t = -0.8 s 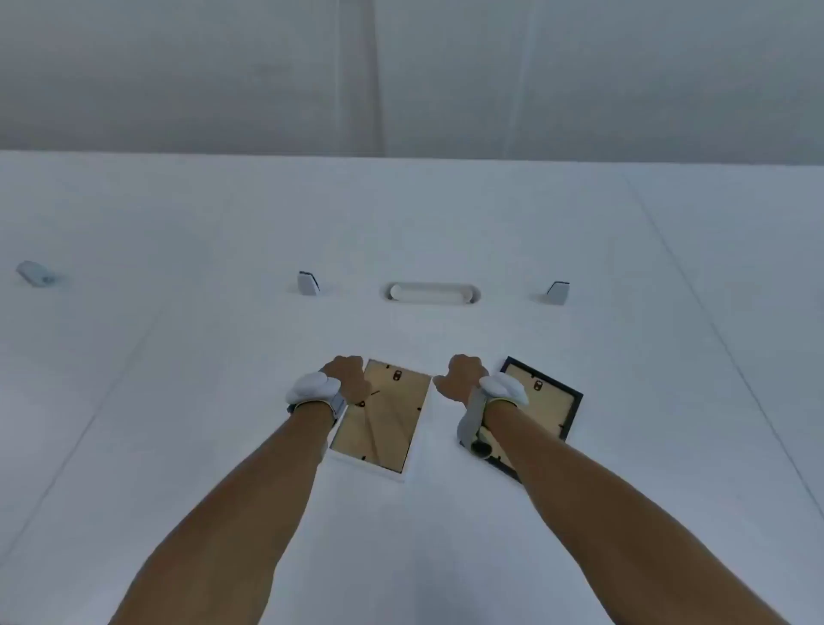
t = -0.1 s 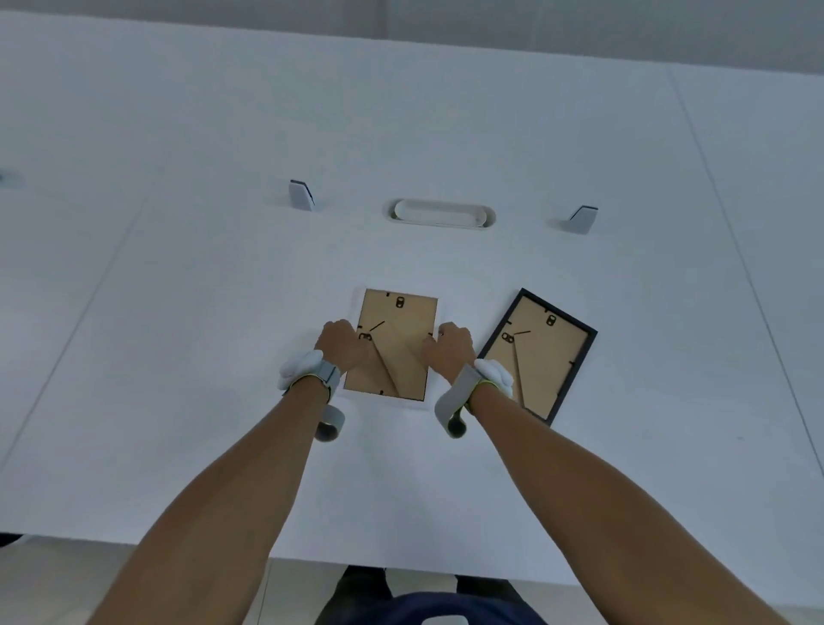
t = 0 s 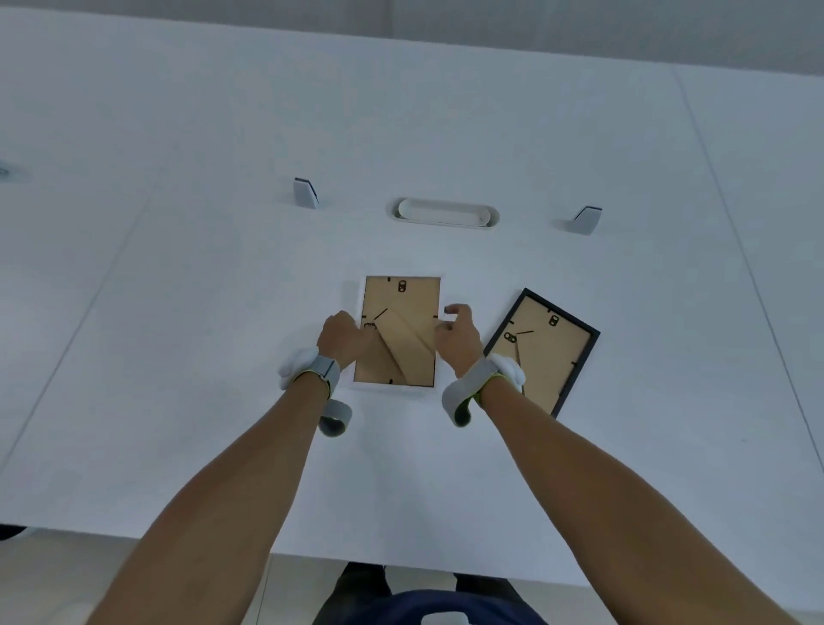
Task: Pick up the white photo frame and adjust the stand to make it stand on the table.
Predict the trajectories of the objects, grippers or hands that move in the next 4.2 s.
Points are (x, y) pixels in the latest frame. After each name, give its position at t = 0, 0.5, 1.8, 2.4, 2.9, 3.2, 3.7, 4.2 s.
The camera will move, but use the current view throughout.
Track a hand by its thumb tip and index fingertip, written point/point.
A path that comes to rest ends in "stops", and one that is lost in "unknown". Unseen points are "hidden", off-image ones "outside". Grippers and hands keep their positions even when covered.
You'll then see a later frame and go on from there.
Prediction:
white photo frame: (398, 331) (389, 285) (442, 334) (464, 261) (628, 231) (683, 242) (674, 245) (669, 249)
left hand: (369, 329)/(358, 342) (403, 269)/(372, 254) (413, 287)/(426, 305) (420, 209)/(425, 227) (614, 163)/(597, 195) (672, 177)/(656, 207) (666, 178)/(644, 203) (658, 162)/(643, 196)
right hand: (441, 323)/(445, 312) (425, 281)/(426, 265) (487, 240)/(463, 250) (527, 197)/(507, 201) (718, 190)/(696, 198) (781, 202)/(760, 201) (775, 205)/(760, 229) (799, 206)/(781, 213)

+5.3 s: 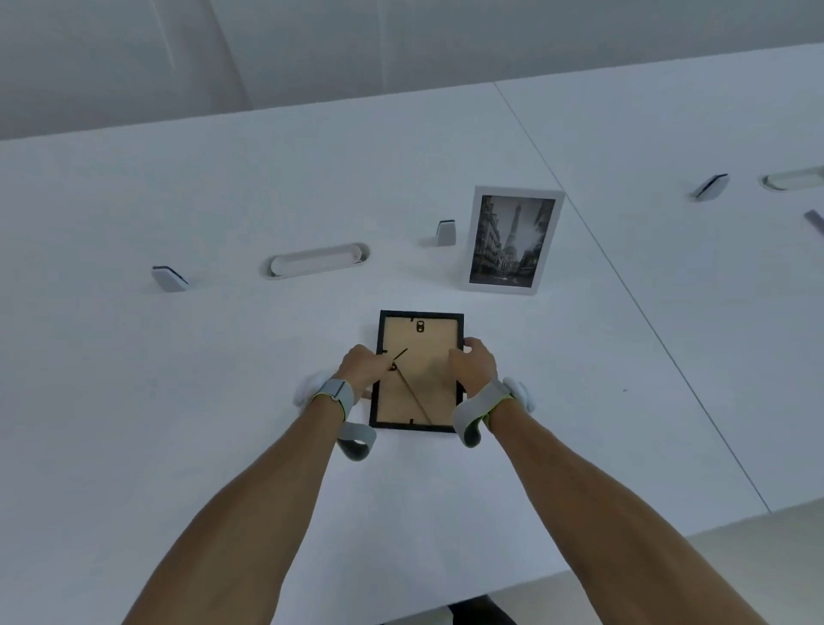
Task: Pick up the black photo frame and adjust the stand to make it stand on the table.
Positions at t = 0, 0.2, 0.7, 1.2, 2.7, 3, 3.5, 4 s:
black photo frame: (418, 370) (401, 342) (366, 297) (359, 288) (358, 275) (385, 237) (408, 233) (410, 238)
left hand: (389, 365)/(385, 367) (365, 337)/(363, 336) (323, 288)/(319, 311) (324, 280)/(313, 285) (303, 222)/(311, 252) (335, 182)/(339, 211) (361, 185)/(367, 209) (364, 190)/(367, 208)
right hand: (457, 353)/(460, 341) (436, 317)/(438, 302) (402, 296)/(399, 274) (366, 283)/(385, 303) (397, 222)/(388, 219) (434, 175)/(432, 197) (453, 178)/(458, 202) (452, 181)/(464, 198)

